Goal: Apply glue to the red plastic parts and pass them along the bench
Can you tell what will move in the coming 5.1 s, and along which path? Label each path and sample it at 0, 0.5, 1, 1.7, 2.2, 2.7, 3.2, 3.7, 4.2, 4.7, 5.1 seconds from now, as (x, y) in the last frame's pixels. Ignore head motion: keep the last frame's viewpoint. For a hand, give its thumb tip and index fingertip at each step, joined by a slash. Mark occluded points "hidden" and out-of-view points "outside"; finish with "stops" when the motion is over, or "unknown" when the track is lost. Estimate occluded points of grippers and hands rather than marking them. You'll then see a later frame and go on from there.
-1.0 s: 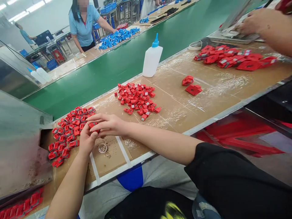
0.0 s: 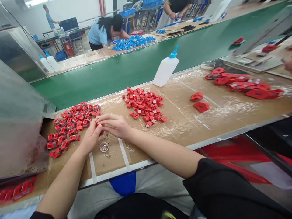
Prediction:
red toy car body: (99, 126) (97, 124) (100, 125) (96, 126) (140, 118) (195, 108) stops
red toy car body: hidden hidden hidden hidden hidden hidden hidden (88, 134) (88, 131) (90, 129) (92, 128)
right hand: (103, 129)/(98, 127) (103, 136)/(96, 114) (103, 136)/(94, 118) (102, 133)/(95, 126) unknown

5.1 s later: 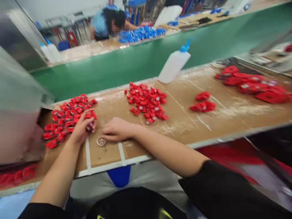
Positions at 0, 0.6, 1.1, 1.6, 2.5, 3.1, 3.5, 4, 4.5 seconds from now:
red toy car body: (91, 122) (98, 121) (99, 124) (100, 125) (100, 124) (87, 118) (84, 120) (93, 121) (95, 122)
thin glue stick: (104, 141) (104, 141) (105, 139) (107, 120) (107, 120) hidden hidden hidden hidden
small red plastic insert: hidden hidden hidden hidden hidden hidden hidden (107, 114) (98, 120)
left hand: (96, 121)/(95, 112) (99, 121)/(94, 116) (106, 128)/(100, 120) (108, 131)/(101, 115) (106, 129)/(100, 115) (95, 119)/(90, 109) (94, 120)/(91, 112) (99, 122)/(96, 114) (103, 125)/(100, 117)
right hand: (104, 142)/(112, 140) (105, 139)/(114, 139) (106, 135)/(116, 135) (107, 118)/(116, 123) (109, 117)/(119, 121) (120, 95)/(121, 96) (118, 95)/(119, 94) (104, 110)/(103, 113) (101, 121)/(96, 117)

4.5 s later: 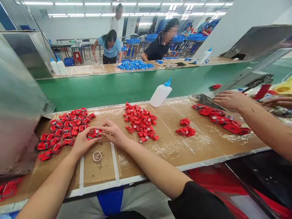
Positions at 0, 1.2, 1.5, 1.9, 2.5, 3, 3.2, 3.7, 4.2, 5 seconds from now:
red toy car body: (94, 134) (95, 138) (94, 136) (97, 133) (94, 134) (179, 121) (181, 124) stops
red toy car body: hidden hidden hidden hidden hidden (90, 131) (88, 131) (94, 133) (95, 134) (96, 136)
thin glue stick: hidden hidden hidden hidden hidden hidden hidden hidden (100, 151) (102, 133)
left hand: (101, 137)/(98, 129) (102, 142)/(101, 134) (99, 138)/(100, 129) (101, 141)/(100, 124) (99, 141)/(96, 125) (98, 132)/(95, 129) (93, 130)/(92, 129) (98, 137)/(97, 125) (101, 140)/(98, 130) (103, 143)/(99, 134)
right hand: (100, 133)/(95, 128) (98, 137)/(96, 135) (99, 135)/(96, 127) (97, 141)/(96, 131) (94, 139)/(96, 131) (175, 120)/(179, 116) (143, 108)/(142, 109) (97, 152)/(105, 153) (100, 148)/(110, 150) (103, 131)/(110, 136)

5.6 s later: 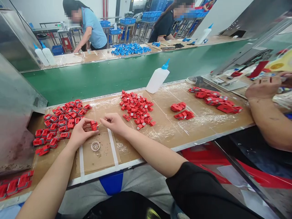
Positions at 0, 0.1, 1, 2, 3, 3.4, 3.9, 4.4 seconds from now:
red toy car body: (91, 125) (87, 123) (78, 123) (87, 128) (92, 125) (106, 128) hidden hidden
thin glue stick: (99, 124) (98, 128) hidden hidden hidden hidden hidden (96, 143)
small red plastic insert: hidden hidden (116, 111) (87, 126) hidden hidden hidden hidden
left hand: (99, 132)/(93, 123) (95, 127)/(88, 119) (73, 114)/(83, 121) (83, 117)/(91, 124) (98, 130)/(97, 125) (89, 126)/(89, 118) (90, 124)/(89, 112) (93, 124)/(89, 114)
right hand: (101, 119)/(108, 124) (100, 123)/(108, 127) (115, 114)/(115, 113) (87, 130)/(85, 126) (90, 134)/(85, 120) (106, 137)/(103, 123) (148, 103)/(148, 101) (98, 143)/(106, 140)

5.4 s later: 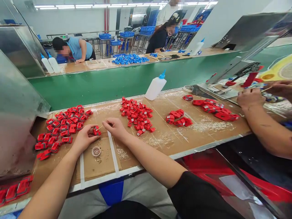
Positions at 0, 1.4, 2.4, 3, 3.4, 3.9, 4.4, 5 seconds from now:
red toy car body: (95, 131) (93, 128) (91, 129) (95, 129) (96, 128) (96, 128) (138, 142) hidden
thin glue stick: (101, 127) hidden hidden (100, 146) (100, 146) (100, 146) (99, 147) (98, 148)
left hand: (101, 137)/(98, 127) (98, 132)/(95, 123) (100, 134)/(98, 124) (101, 134)/(99, 124) (99, 132)/(98, 125) (100, 133)/(97, 123) (87, 131)/(82, 122) (95, 133)/(90, 129)
right hand: (102, 123)/(110, 128) (119, 124)/(121, 120) (95, 129)/(93, 126) (97, 128)/(97, 126) (97, 130)/(94, 131) (95, 138)/(90, 122) (135, 149)/(134, 138) (99, 143)/(110, 142)

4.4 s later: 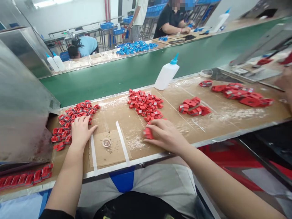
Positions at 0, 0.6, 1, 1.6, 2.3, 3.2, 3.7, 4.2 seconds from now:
red toy car body: hidden (97, 123) (97, 121) (102, 125) (103, 125) (94, 121) (95, 130) (95, 122)
thin glue stick: (109, 138) (108, 139) (108, 140) (107, 122) (107, 121) hidden hidden hidden
left hand: (96, 124)/(91, 115) (104, 125)/(98, 122) (105, 123)/(102, 115) (110, 130)/(106, 120) (110, 129)/(106, 120) (97, 118)/(97, 114) (96, 124)/(100, 123) (101, 124)/(98, 116)
right hand: (145, 140)/(144, 129) (109, 134)/(119, 133) (110, 139)/(117, 140) (110, 119)/(118, 124) (110, 119)/(119, 123) (129, 108)/(127, 110) unknown

